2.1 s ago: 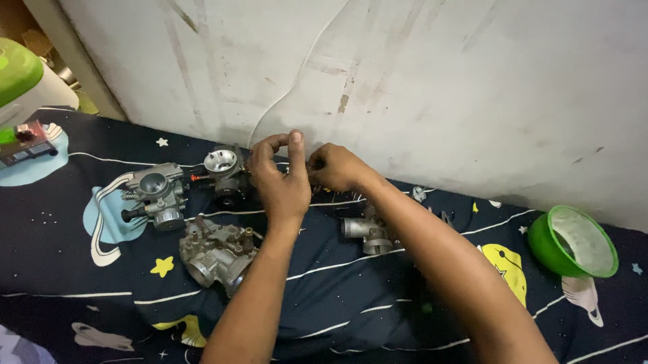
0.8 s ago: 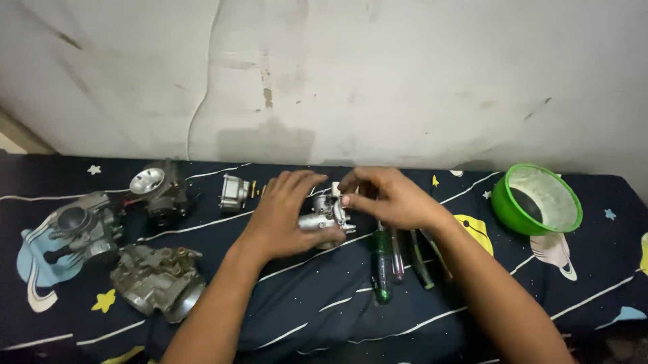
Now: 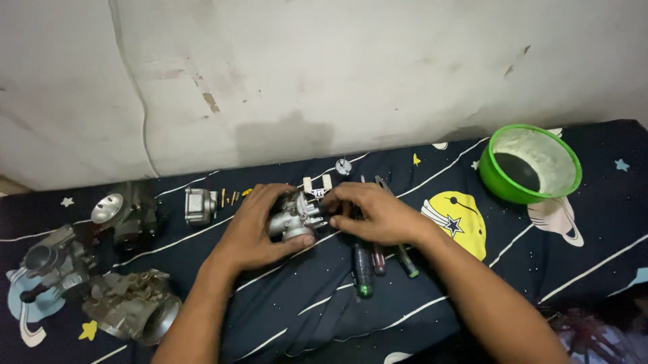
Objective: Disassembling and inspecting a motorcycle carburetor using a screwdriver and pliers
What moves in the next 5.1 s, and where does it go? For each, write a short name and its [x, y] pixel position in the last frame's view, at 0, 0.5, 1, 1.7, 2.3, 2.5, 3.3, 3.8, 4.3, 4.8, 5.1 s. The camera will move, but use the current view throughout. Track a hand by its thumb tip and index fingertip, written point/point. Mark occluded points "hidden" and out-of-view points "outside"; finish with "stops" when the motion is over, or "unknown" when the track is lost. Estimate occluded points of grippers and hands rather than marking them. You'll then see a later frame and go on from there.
silver carburetor body with wire ring: [297, 217] [297, 211] [304, 212] [306, 213] [306, 218] [302, 215] [309, 214] stops
left hand: [309, 246]/[296, 194] [308, 244]/[292, 191] [309, 244]/[293, 192] [309, 251]/[297, 189] [301, 243]/[299, 191] [292, 243]/[292, 188] [302, 251]/[295, 196] [290, 249]/[300, 189] [295, 250]/[306, 191] [314, 254]/[300, 200] [314, 256]/[301, 203]
right hand: [331, 222]/[327, 212] [327, 235]/[322, 199] [325, 242]/[320, 196] [326, 234]/[321, 192] [322, 212]/[315, 191] [330, 198]/[324, 178] [327, 209]/[325, 199] [325, 208]/[322, 196] [327, 212]/[323, 183] [323, 208]/[326, 206] [322, 207]/[323, 212]

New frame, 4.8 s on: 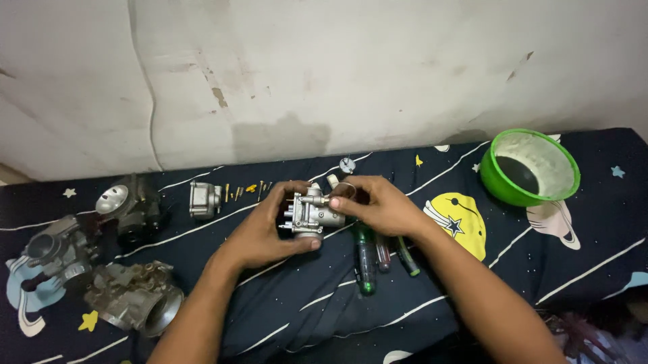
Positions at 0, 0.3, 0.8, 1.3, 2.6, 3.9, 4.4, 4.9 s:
silver carburetor body with wire ring: [313, 213] [312, 213] [313, 213] [313, 213] [304, 198] [322, 198] [321, 197] [302, 186]
pliers with green-black handles: [404, 251] [404, 251] [404, 251] [404, 251] [404, 251] [404, 251] [404, 219] [391, 195]
left hand: [318, 249]/[305, 196] [318, 251]/[306, 199] [315, 250]/[310, 197] [318, 241]/[305, 184] [307, 220]/[292, 192] [330, 218]/[313, 198] [330, 216]/[311, 198] [314, 205]/[292, 190]
right hand: [328, 205]/[331, 203] [327, 204]/[328, 208] [326, 205]/[335, 210] [326, 206]/[332, 211] [332, 206]/[329, 176] [382, 222]/[400, 193] [380, 223]/[400, 183] [378, 188]/[375, 168]

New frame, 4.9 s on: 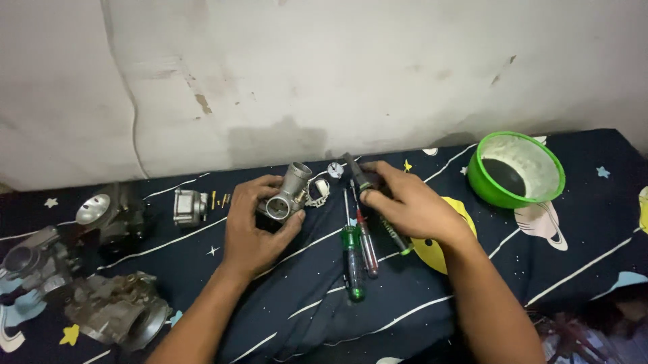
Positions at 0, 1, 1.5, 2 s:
silver carburetor body with wire ring: [288, 193] [257, 186] [246, 181] [246, 181]
pliers with green-black handles: [376, 201] [333, 193] [325, 199] [310, 204]
left hand: [300, 212]/[277, 197] [277, 198]/[245, 188] [267, 192]/[234, 185] [263, 193]/[236, 183]
right hand: [364, 194]/[362, 173] [341, 210]/[353, 209] [333, 214]/[328, 193] [326, 224]/[317, 202]

